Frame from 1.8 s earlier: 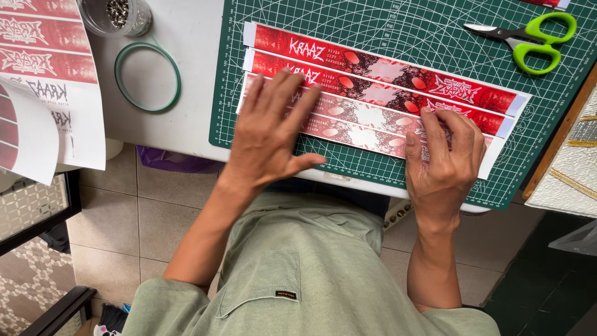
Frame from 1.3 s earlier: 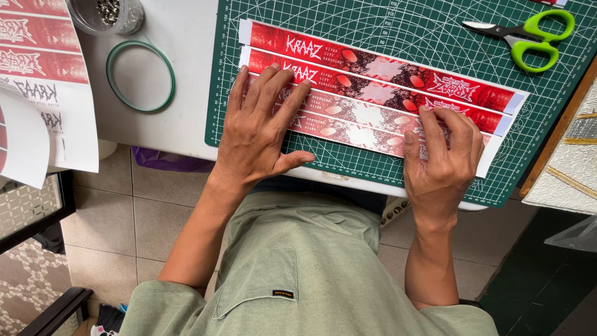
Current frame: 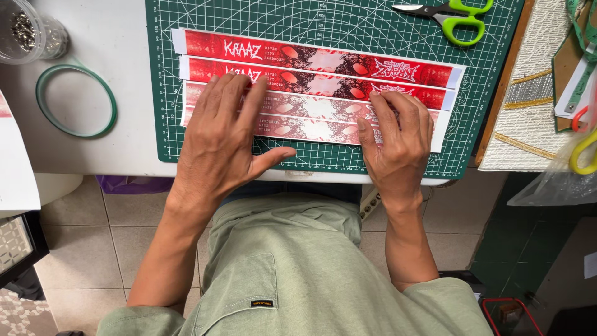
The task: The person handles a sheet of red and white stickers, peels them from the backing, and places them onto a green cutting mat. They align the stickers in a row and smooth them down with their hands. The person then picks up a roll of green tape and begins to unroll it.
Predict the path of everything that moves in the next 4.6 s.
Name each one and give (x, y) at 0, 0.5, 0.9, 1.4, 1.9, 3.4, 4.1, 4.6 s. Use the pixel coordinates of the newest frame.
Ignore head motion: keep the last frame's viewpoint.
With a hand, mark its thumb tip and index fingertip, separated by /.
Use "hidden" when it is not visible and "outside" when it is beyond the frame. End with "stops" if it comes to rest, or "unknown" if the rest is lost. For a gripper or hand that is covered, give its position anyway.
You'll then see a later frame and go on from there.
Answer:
left hand: (298, 156)/(259, 83) (308, 160)/(278, 86) (306, 163)/(279, 88) (307, 159)/(279, 87) (305, 162)/(279, 87) (311, 159)/(283, 82) (287, 144)/(250, 78) (260, 143)/(226, 75)
right hand: (357, 116)/(374, 94) (356, 120)/(368, 95) (354, 120)/(366, 97) (361, 121)/(378, 97) (397, 126)/(408, 101) (400, 121)/(410, 98) stops

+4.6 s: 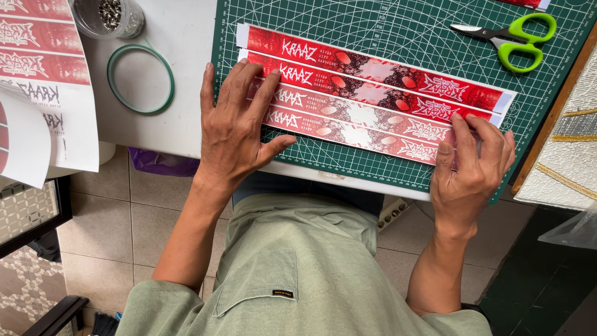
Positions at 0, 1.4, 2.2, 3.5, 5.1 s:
left hand: (299, 143)/(275, 74) (300, 145)/(275, 77) (292, 142)/(268, 78) (291, 145)/(268, 77) (296, 101)/(284, 83)
right hand: (442, 142)/(452, 122) (441, 140)/(453, 120) (438, 142)/(454, 122) (440, 144)/(457, 123) outside

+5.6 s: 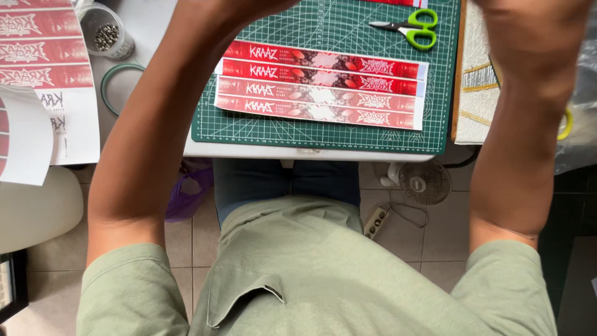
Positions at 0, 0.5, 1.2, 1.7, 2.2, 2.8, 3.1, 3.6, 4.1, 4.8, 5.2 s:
red and white KRAAZ strip: hidden (373, 51) (275, 77) (422, 68) (341, 88) (319, 103) (315, 107) (316, 109) (315, 111) stops

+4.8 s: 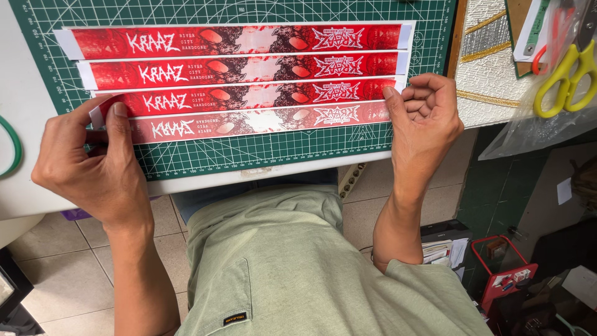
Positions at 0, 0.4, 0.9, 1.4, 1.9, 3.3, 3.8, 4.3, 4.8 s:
left hand: (117, 110)/(110, 103) (118, 112)/(111, 105) (118, 112)/(111, 105) (118, 110)/(111, 102) (117, 101)/(99, 88) (104, 93)/(84, 74) (104, 92)/(101, 90) (95, 101)/(88, 91) (307, 174)/(284, 101)
right hand: (387, 87)/(410, 81) (386, 87)/(411, 81) (385, 87)/(411, 75) (386, 90)/(393, 84) stops

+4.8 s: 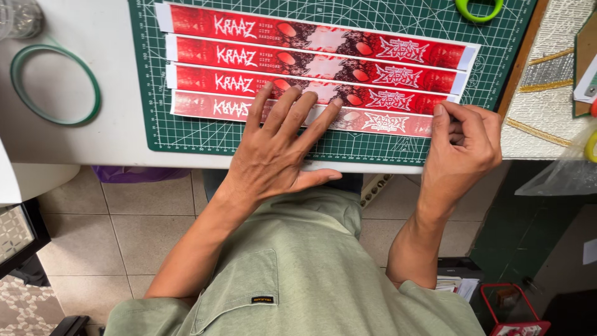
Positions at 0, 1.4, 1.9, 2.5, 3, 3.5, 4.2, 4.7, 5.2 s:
left hand: (344, 176)/(337, 103) (344, 181)/(335, 102) (345, 177)/(335, 100) (345, 176)/(335, 99) (345, 180)/(336, 100) (337, 183)/(323, 103) (254, 169)/(228, 87) (255, 165)/(229, 87) (253, 164)/(226, 85)
right hand: (438, 107)/(446, 104) (437, 106)/(446, 102) (451, 107)/(456, 105) (374, 130)/(390, 106) (369, 130)/(387, 106) (376, 125)/(390, 104) stops

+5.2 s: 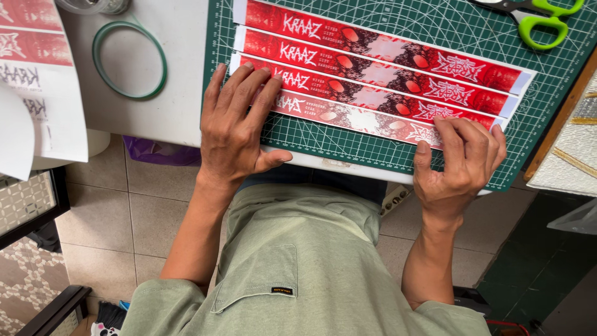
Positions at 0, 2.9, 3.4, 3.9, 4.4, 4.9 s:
red and white KRAAZ strip: hidden outside outside (477, 129) (370, 132) (365, 121)
left hand: (296, 159)/(278, 81) (510, 116)/(560, 77) outside (326, 166)/(340, 162) (220, 117)/(237, 118) (221, 89)/(217, 85)
right hand: (419, 140)/(436, 122) outside outside outside (526, 145)/(503, 138) (500, 148)/(507, 143)

